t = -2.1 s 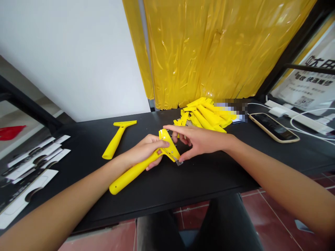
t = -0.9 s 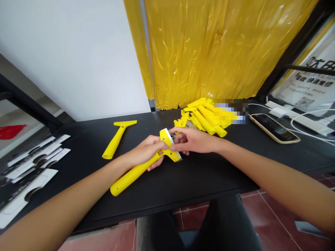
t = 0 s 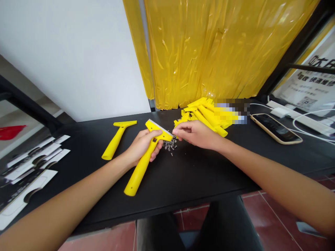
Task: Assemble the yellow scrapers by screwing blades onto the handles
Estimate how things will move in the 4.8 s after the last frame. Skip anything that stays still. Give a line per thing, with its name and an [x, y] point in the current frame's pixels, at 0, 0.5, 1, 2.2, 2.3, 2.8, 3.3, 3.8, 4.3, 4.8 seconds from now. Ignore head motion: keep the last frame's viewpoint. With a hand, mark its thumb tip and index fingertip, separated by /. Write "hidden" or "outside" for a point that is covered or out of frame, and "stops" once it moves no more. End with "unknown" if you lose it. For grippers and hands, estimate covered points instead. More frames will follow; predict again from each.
yellow scraper with blade: [147, 156] [144, 152] [145, 153] [151, 164] [151, 164] [151, 165] [148, 162] [157, 141] [165, 135] [145, 152]
left hand: [165, 132]/[163, 142] [157, 127]/[154, 134] [159, 129]/[156, 135] [167, 136]/[165, 146] [167, 136]/[165, 146] [169, 138]/[166, 146] [168, 136]/[168, 144] [161, 136]/[160, 124] [161, 145]/[168, 142] [164, 129]/[159, 132]
right hand: [173, 134]/[174, 139] [177, 146]/[173, 148] [176, 147]/[175, 149] [168, 140]/[169, 137] [168, 140]/[169, 138] [168, 143]/[170, 142] [168, 134]/[170, 143] [171, 135]/[173, 140] [170, 133]/[170, 142] [197, 142]/[206, 140]

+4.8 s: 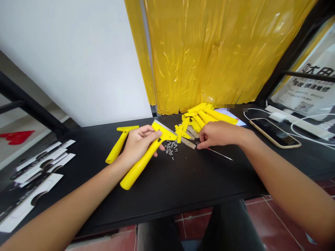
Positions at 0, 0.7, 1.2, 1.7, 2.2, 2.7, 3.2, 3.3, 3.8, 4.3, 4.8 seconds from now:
small red-handled screwdriver: [210, 149] [183, 127] [179, 133] [179, 134] [184, 121] [184, 122] [184, 121] [184, 121] [184, 122] [182, 127] [180, 133]
left hand: [165, 134]/[160, 137] [161, 133]/[160, 135] [163, 134]/[161, 137] [164, 134]/[162, 138] [166, 139]/[166, 142] [169, 144]/[169, 147] [170, 143]/[169, 148] [170, 143]/[169, 148] [168, 141]/[168, 145] [170, 143]/[168, 145] [167, 139]/[164, 141]
right hand: [197, 146]/[206, 144] [183, 133]/[182, 131] [178, 128]/[180, 129] [176, 130]/[179, 131] [192, 110]/[191, 112] [193, 111]/[191, 112] [192, 113]/[190, 114] [192, 114]/[190, 115] [192, 115]/[189, 116] [188, 124]/[187, 123] [180, 139]/[191, 136]

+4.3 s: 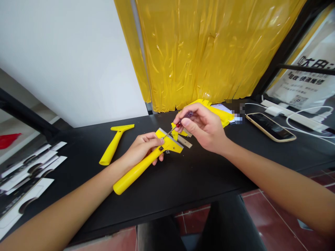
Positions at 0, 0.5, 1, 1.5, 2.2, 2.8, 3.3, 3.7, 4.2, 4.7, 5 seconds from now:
yellow scraper with blade: [146, 162] [145, 159] [139, 155] [140, 157] [137, 162] stops
small red-handled screwdriver: [177, 125] [175, 131] [176, 128] [174, 128] [173, 133] [171, 133] [172, 131] [171, 132] [172, 134] [171, 132] [170, 131]
left hand: [166, 142]/[165, 143] [163, 137]/[160, 140] [157, 130]/[151, 133] [155, 130]/[151, 132] [154, 131]/[151, 133] [153, 132]/[151, 132] [152, 132]/[150, 132] [152, 131]/[150, 131] stops
right hand: [184, 122]/[182, 120] [176, 138]/[187, 133] [176, 126]/[178, 127] [175, 125]/[180, 131] [171, 135]/[177, 141] [171, 129]/[175, 141] [172, 126]/[175, 139] [172, 131]/[176, 141] [171, 132]/[174, 142] [172, 133]/[175, 142] [171, 135]/[175, 141]

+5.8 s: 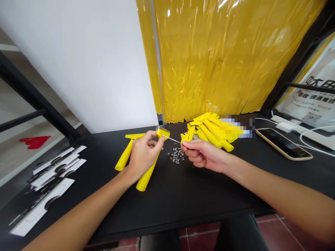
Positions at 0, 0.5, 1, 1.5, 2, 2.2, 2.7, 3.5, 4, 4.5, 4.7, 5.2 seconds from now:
yellow scraper with blade: [150, 168] [148, 154] [152, 161] [153, 163] [155, 163] [156, 167] [157, 170] [158, 164] [172, 155] [172, 162] stops
small red-handled screwdriver: [182, 143] [189, 126] [196, 153] [194, 155] [195, 158] [197, 156] [195, 159] [204, 134] [198, 158] [196, 167] [197, 166] [196, 163]
left hand: [165, 139]/[162, 139] [158, 131]/[155, 131] [168, 141]/[164, 141] [169, 142]/[166, 144] [170, 143]/[166, 145] [173, 145]/[170, 148] [178, 151]/[174, 152] [175, 144]/[176, 139] [174, 160]/[174, 140] [166, 161]/[169, 154] [166, 158]/[168, 155] [165, 157]/[168, 155]
right hand: [183, 143]/[187, 150] [190, 131]/[190, 136] [183, 149]/[183, 152] [184, 155]/[182, 156] [183, 153]/[184, 155] [182, 147]/[181, 147] [181, 151]/[181, 151] [187, 133]/[188, 135] [185, 143]/[183, 143] [182, 153]/[181, 155] stops

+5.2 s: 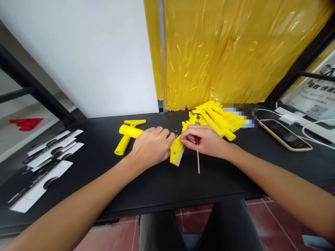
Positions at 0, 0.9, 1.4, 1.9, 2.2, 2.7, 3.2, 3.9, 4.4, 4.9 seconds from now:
yellow scraper with blade: [171, 148] [172, 149] [173, 150] [174, 151] [175, 152] [175, 152] [175, 151] [174, 143] [163, 131] [150, 147]
small red-handled screwdriver: [197, 149] [196, 150] [194, 150] [194, 145] [193, 145] [198, 131] [196, 132] [200, 123] [197, 115] [197, 115]
left hand: [166, 143]/[169, 142] [166, 144]/[169, 143] [167, 145]/[169, 144] [169, 144]/[170, 143] [169, 145]/[171, 143] [171, 144]/[173, 142] [171, 144]/[173, 142] [170, 143]/[183, 135] [170, 133]/[173, 127] [169, 131]/[171, 135]
right hand: [183, 142]/[183, 142] [183, 142]/[182, 143] [184, 144]/[184, 144] [183, 142]/[186, 145] [183, 143]/[187, 145] [183, 143]/[182, 141] [182, 143]/[182, 141] [187, 124]/[185, 127] [196, 110]/[194, 120] [197, 112]/[197, 114]

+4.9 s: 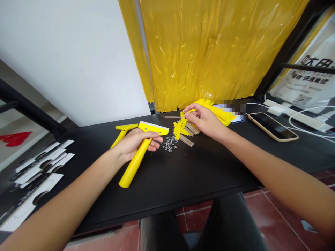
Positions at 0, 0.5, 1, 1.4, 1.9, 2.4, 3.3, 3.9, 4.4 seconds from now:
yellow scraper with blade: [140, 153] [145, 154] [145, 155] [146, 156] [146, 157] [145, 159] stops
small red-handled screwdriver: [184, 116] [185, 124] [183, 126] [179, 133] [182, 127] stops
left hand: [159, 134]/[161, 138] [159, 135]/[161, 135] [161, 135]/[162, 136] [163, 136]/[164, 137] [163, 138]/[164, 140] [164, 140]/[166, 146] [163, 140]/[165, 142] [162, 140]/[164, 143] [166, 138]/[167, 141]
right hand: [183, 113]/[184, 115] [180, 118]/[183, 124] [178, 124]/[181, 129] [175, 131]/[178, 134] [180, 121]/[183, 126] [185, 116]/[185, 121] stops

